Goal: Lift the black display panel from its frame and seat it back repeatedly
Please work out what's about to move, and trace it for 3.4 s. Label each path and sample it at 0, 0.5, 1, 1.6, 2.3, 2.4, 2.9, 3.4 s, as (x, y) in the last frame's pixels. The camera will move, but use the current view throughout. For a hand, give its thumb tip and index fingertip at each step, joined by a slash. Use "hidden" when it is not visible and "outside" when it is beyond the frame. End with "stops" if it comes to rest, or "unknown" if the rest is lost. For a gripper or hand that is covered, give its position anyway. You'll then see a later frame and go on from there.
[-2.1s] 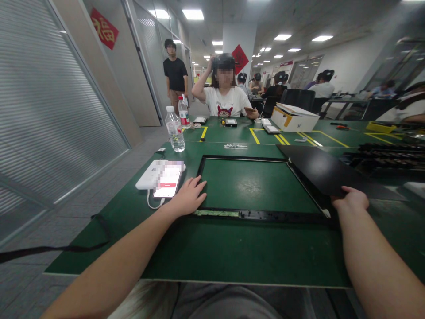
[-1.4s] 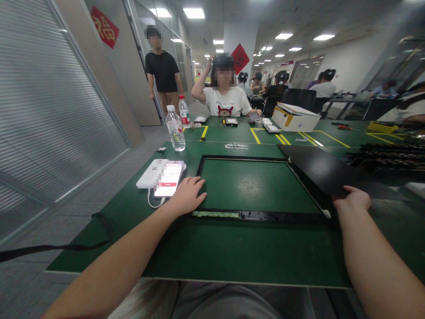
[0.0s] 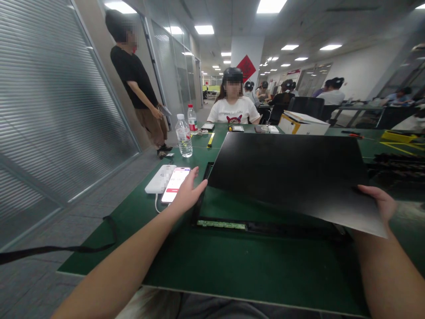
black display panel: (291, 173) (270, 180) (259, 181) (250, 184) (250, 183) (250, 184) (250, 184) (254, 188)
left hand: (206, 180)/(199, 167) (206, 178)/(204, 174) (202, 178)/(200, 176) (200, 176)/(197, 174) (202, 178)/(199, 176) (202, 178)/(199, 176) (202, 181)/(199, 177) (209, 185)/(205, 182)
right hand: (354, 189)/(353, 183) (339, 189)/(340, 184) (317, 191)/(308, 183) (315, 193)/(311, 185) (317, 193)/(313, 185) (318, 192)/(314, 185) (316, 192)/(313, 188) (319, 191)/(317, 189)

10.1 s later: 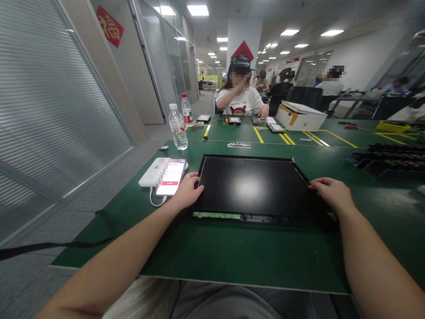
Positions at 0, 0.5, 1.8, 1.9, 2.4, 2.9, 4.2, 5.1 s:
left hand: (203, 186)/(203, 183) (204, 186)/(203, 184) (209, 210)/(216, 197) (208, 210)/(215, 198) (208, 210)/(218, 202) (206, 210)/(216, 204) (207, 209)/(212, 210) (208, 210)/(211, 210)

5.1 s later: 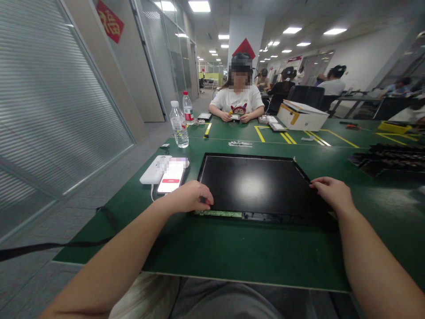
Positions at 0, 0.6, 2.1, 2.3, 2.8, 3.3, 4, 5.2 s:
left hand: (209, 208)/(212, 208) (210, 208)/(214, 206) (209, 191)/(210, 188) (205, 186)/(204, 177) (198, 184)/(198, 182) (198, 179)/(205, 175) (202, 177)/(199, 166) (210, 180)/(207, 167)

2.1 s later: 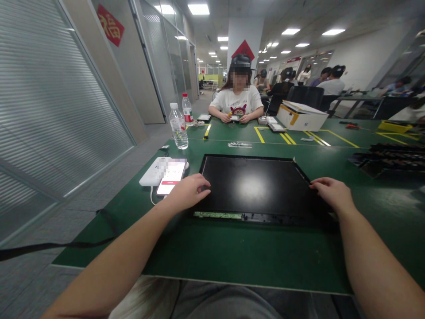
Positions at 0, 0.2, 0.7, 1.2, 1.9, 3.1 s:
left hand: (209, 192)/(210, 190) (204, 188)/(203, 179) (198, 185)/(198, 184) (197, 180)/(205, 176) (202, 179)/(199, 167) (210, 182)/(207, 169)

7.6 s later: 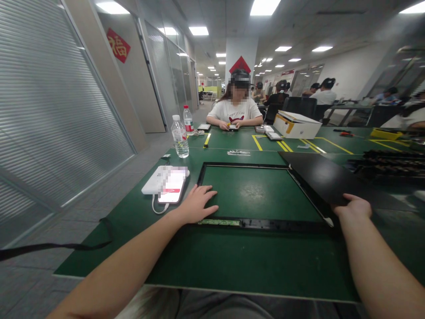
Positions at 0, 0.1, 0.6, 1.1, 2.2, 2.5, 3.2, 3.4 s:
black display panel: (334, 177) (334, 178) (333, 177) (330, 170) (278, 169) (265, 173) (239, 177) (238, 177)
left hand: (218, 207)/(218, 193) (218, 207)/(218, 194) (217, 207)/(218, 193) (218, 208)/(218, 194) (182, 166)/(206, 166) (186, 169)/(193, 163) (177, 168)/(187, 156) (180, 169)/(189, 154)
right hand: (341, 197)/(350, 194) (341, 197)/(349, 193) (341, 197)/(349, 193) (340, 185)/(347, 181) (344, 180)/(343, 175) (327, 183)/(326, 178) (302, 190)/(295, 183) (305, 187)/(299, 179)

